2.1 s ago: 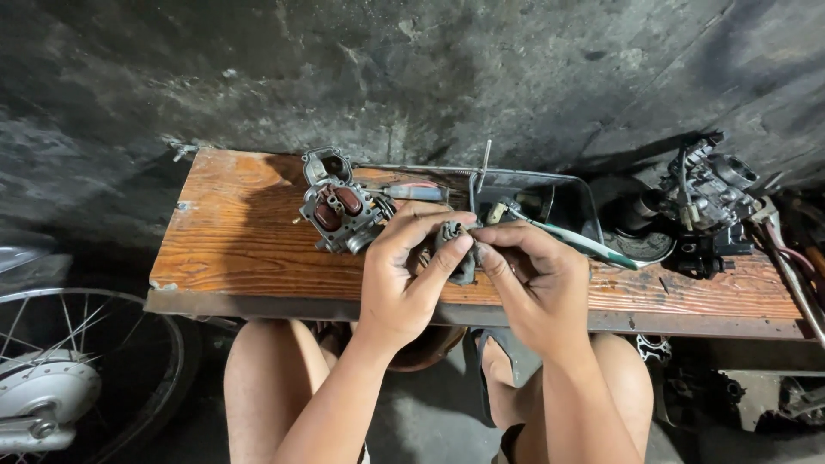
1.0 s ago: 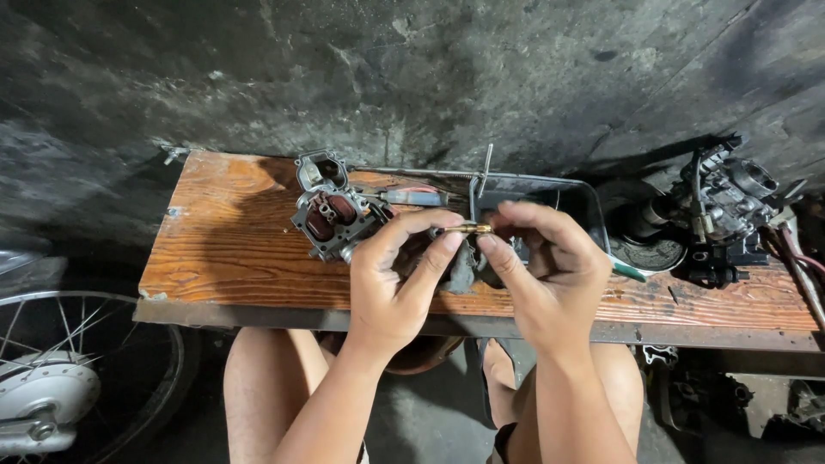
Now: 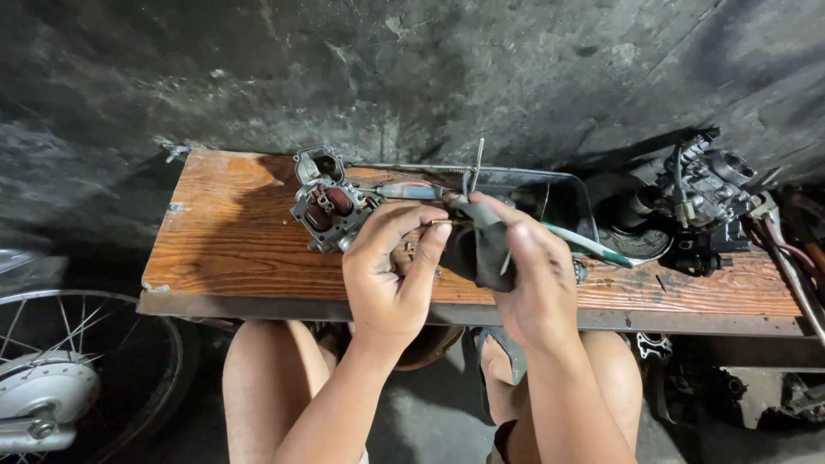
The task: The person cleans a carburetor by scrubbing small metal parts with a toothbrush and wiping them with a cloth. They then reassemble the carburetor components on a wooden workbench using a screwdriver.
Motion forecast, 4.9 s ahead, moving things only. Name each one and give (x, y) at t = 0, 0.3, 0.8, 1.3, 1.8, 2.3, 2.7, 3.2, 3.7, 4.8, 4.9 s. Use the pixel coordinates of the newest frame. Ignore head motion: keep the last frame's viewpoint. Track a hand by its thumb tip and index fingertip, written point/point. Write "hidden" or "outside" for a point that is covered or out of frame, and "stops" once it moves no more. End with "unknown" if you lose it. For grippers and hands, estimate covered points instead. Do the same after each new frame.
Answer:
gray cloth rag: (485, 250) (484, 249) (474, 253) (463, 253) (472, 244) (495, 257) (492, 268) (499, 262) (496, 253) (435, 261) (415, 258)
long brass jet tube: (449, 222) (454, 226) (453, 227) (452, 229) (451, 231) (470, 243) (468, 244) (472, 246) hidden (423, 233) (406, 226)
left hand: (447, 227)/(444, 219) (461, 230)/(453, 219) (460, 227)/(451, 233) (440, 223)/(425, 271) (439, 226)/(434, 260) (456, 238)/(459, 261) (454, 239)/(455, 257) (462, 241)/(458, 254) (464, 240)/(455, 255) (415, 237)/(413, 245) (430, 271)/(399, 229)
right hand: (515, 233)/(481, 204) (469, 243)/(481, 214) (463, 242)/(472, 219) (461, 245)/(470, 220) (473, 236)/(475, 200) (515, 227)/(498, 214) (497, 256)/(494, 235) (486, 249)/(493, 246) (504, 233)/(490, 212) (426, 240)/(426, 227) (422, 233)/(422, 215)

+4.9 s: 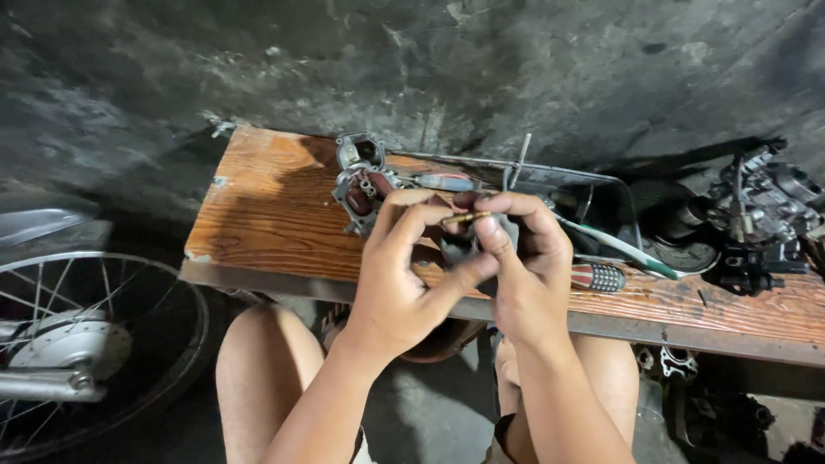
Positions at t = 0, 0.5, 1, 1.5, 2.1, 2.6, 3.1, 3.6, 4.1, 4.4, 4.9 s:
gray cloth rag: (469, 250) (387, 249) (288, 208) (271, 207) (271, 207) (271, 207) (271, 207) (284, 201) (289, 204) (287, 212) (274, 209)
long brass jet tube: (465, 217) (413, 217) (388, 187) (362, 181) (361, 184) stops
small thin brass jet: hidden hidden hidden hidden hidden hidden hidden hidden hidden (433, 250) (472, 226)
carburetor body with red floats: (365, 195) (365, 195) (365, 195) (370, 204) (378, 205) (375, 205) stops
left hand: (490, 264)/(461, 220) (386, 286)/(370, 260) (295, 227)/(277, 209) (380, 231)/(333, 167) (385, 231)/(347, 168) (385, 225)/(346, 170) (370, 199)/(344, 181) (299, 167)/(294, 167) (311, 200)/(293, 185) (296, 217)/(288, 205) (283, 188)/(258, 177)
right hand: (481, 226)/(483, 208) (423, 222)/(419, 212) (389, 187)/(393, 173) (361, 182)/(359, 169) (343, 190)/(351, 171) (397, 181)/(407, 174) (455, 246)/(455, 230) (450, 272)/(443, 261) (439, 268)/(437, 259) (427, 262)/(426, 250) (482, 232)/(483, 219)

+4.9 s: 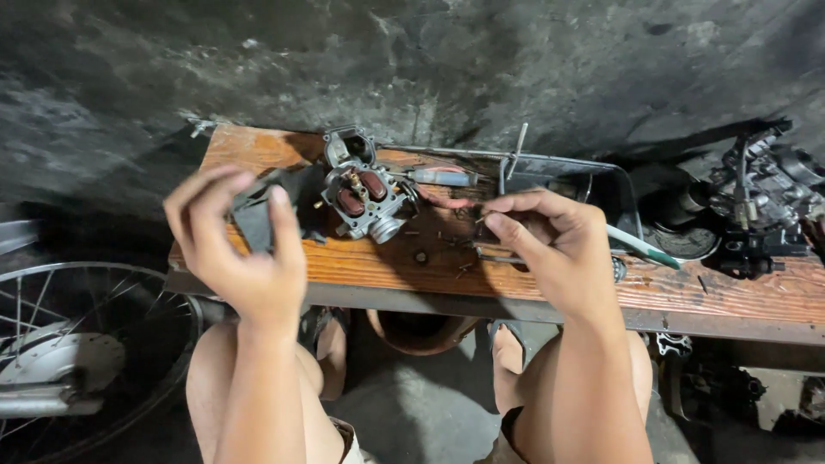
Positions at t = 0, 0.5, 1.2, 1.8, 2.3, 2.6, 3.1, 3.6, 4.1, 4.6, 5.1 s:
small thin brass jet: (480, 217) (557, 244) (564, 215) (574, 214) (583, 213) (589, 213) (584, 212) (582, 210) (583, 210) (587, 211) (585, 202)
green and white toothbrush: (632, 241) (632, 241) (632, 241) (681, 215) (684, 226) (686, 224) (687, 229) (678, 225) (679, 230) (676, 230) (663, 230)
left hand: (281, 183)/(254, 172) (559, 257)/(571, 235) (560, 226)/(564, 211) (578, 221)/(578, 210) (588, 218)/(580, 215) (596, 221)/(588, 218) (586, 219)/(575, 218) (587, 221)/(577, 216) (591, 220)/(572, 217) (594, 219)/(577, 218) (589, 210)/(580, 207)
right hand: (491, 223)/(491, 209) (557, 255)/(578, 199) (685, 257)/(702, 227) (745, 218)/(722, 214) (778, 229)/(731, 228) (781, 235)/(731, 229) (792, 240)/(744, 231) (779, 237)/(734, 230) (782, 240)/(738, 235) (780, 239)/(736, 234) (728, 230)/(699, 229)

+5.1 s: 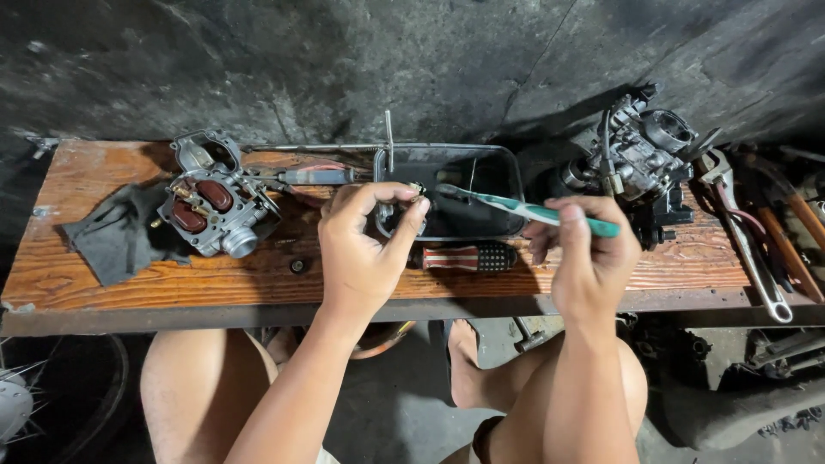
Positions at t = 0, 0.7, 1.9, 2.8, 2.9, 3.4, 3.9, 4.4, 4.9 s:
gray cloth rag: (117, 233) (117, 233) (117, 233) (117, 233) (117, 233) (117, 233) (117, 233) (117, 233) (62, 219)
small thin brass jet: (420, 195) (418, 195) (423, 196) (410, 192) (408, 194) (390, 214) (401, 247) (312, 228) (231, 229)
green and white toothbrush: (528, 210) (533, 204) (540, 205) (520, 211) (500, 211) (441, 223) stops
left hand: (426, 202)/(415, 200) (433, 208)/(417, 211) (436, 208)/(421, 217) (419, 198)/(406, 213) (416, 200)/(403, 211) (392, 229)/(383, 204) (375, 263)/(384, 236) (54, 253)/(35, 224) (21, 247)/(3, 249)
right hand: (571, 205)/(551, 206) (617, 209)/(584, 203) (624, 215)/(591, 207) (551, 213)/(541, 206) (518, 223)/(518, 211) (518, 227)/(525, 200) (406, 256)/(404, 250) (325, 230)/(319, 221) (240, 246)/(244, 232)

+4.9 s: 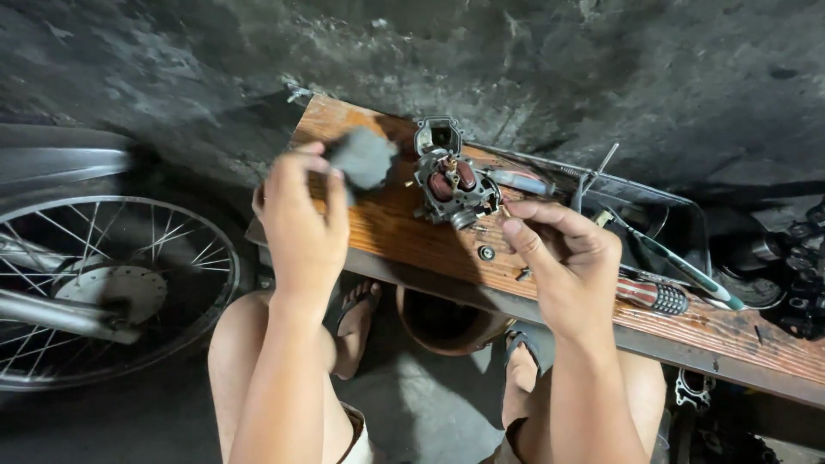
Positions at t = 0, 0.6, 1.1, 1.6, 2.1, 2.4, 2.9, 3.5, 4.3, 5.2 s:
gray cloth rag: (361, 159) (498, 288) (579, 293) (642, 304) (690, 286) (666, 281) (631, 290) (634, 313) (585, 280) (342, 193)
small thin brass jet: (505, 211) (524, 248) (587, 253) (653, 262) (688, 258) (678, 253) (625, 264) (628, 273) (571, 250) (439, 177)
left hand: (337, 173)/(329, 170) (500, 269)/(506, 249) (582, 264)/(585, 242) (637, 252)/(662, 241) (677, 262)/(676, 244) (665, 263)/(668, 243) (624, 278)/(620, 260) (601, 281)/(599, 266) (571, 251)/(564, 249) (432, 178)/(438, 169)
right hand: (510, 228)/(516, 217) (523, 263)/(541, 251) (569, 282)/(583, 265) (663, 288)/(714, 275) (623, 304)/(689, 222) (658, 272)/(685, 245) (638, 288)/(641, 256) (674, 284)/(683, 255) (581, 268)/(595, 256) (477, 211)/(472, 197)

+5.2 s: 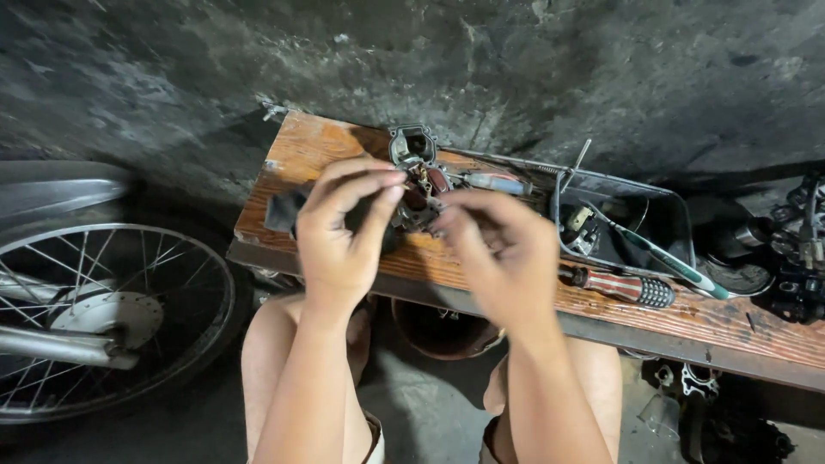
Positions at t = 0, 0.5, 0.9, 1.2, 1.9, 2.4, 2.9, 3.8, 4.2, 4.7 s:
long brass jet tube: (436, 175) (436, 175) (436, 175) (436, 175) (436, 175) (436, 175) (450, 196) (464, 199) (464, 198) hidden
small thin brass jet: (406, 184) (437, 179) (458, 179) hidden hidden hidden hidden hidden hidden hidden
carburetor body with red floats: (423, 196) (423, 196) (423, 196) (423, 196) (436, 202) (439, 203) (448, 214) stops
gray-handled screwdriver: (492, 183) (492, 183) (492, 183) (492, 183) (507, 187) (558, 156) (584, 181) (572, 199) (574, 200) (579, 208)
left hand: (400, 186)/(405, 177) (430, 176)/(442, 171) (431, 185)/(438, 178) (433, 196)/(437, 184) (450, 221)/(427, 152) (464, 241)/(427, 158) (458, 254)/(433, 173) (451, 247)/(442, 178) (452, 248)/(448, 178) (458, 238)/(459, 178)
right hand: (449, 215)/(444, 202) (441, 190)/(446, 174) (483, 181)/(483, 167) (536, 179)/(539, 166) (520, 206)/(519, 178) (576, 180)/(591, 156) (624, 185)/(622, 157) (606, 201)/(636, 188) (608, 202)/(638, 187) (608, 209)/(646, 196)

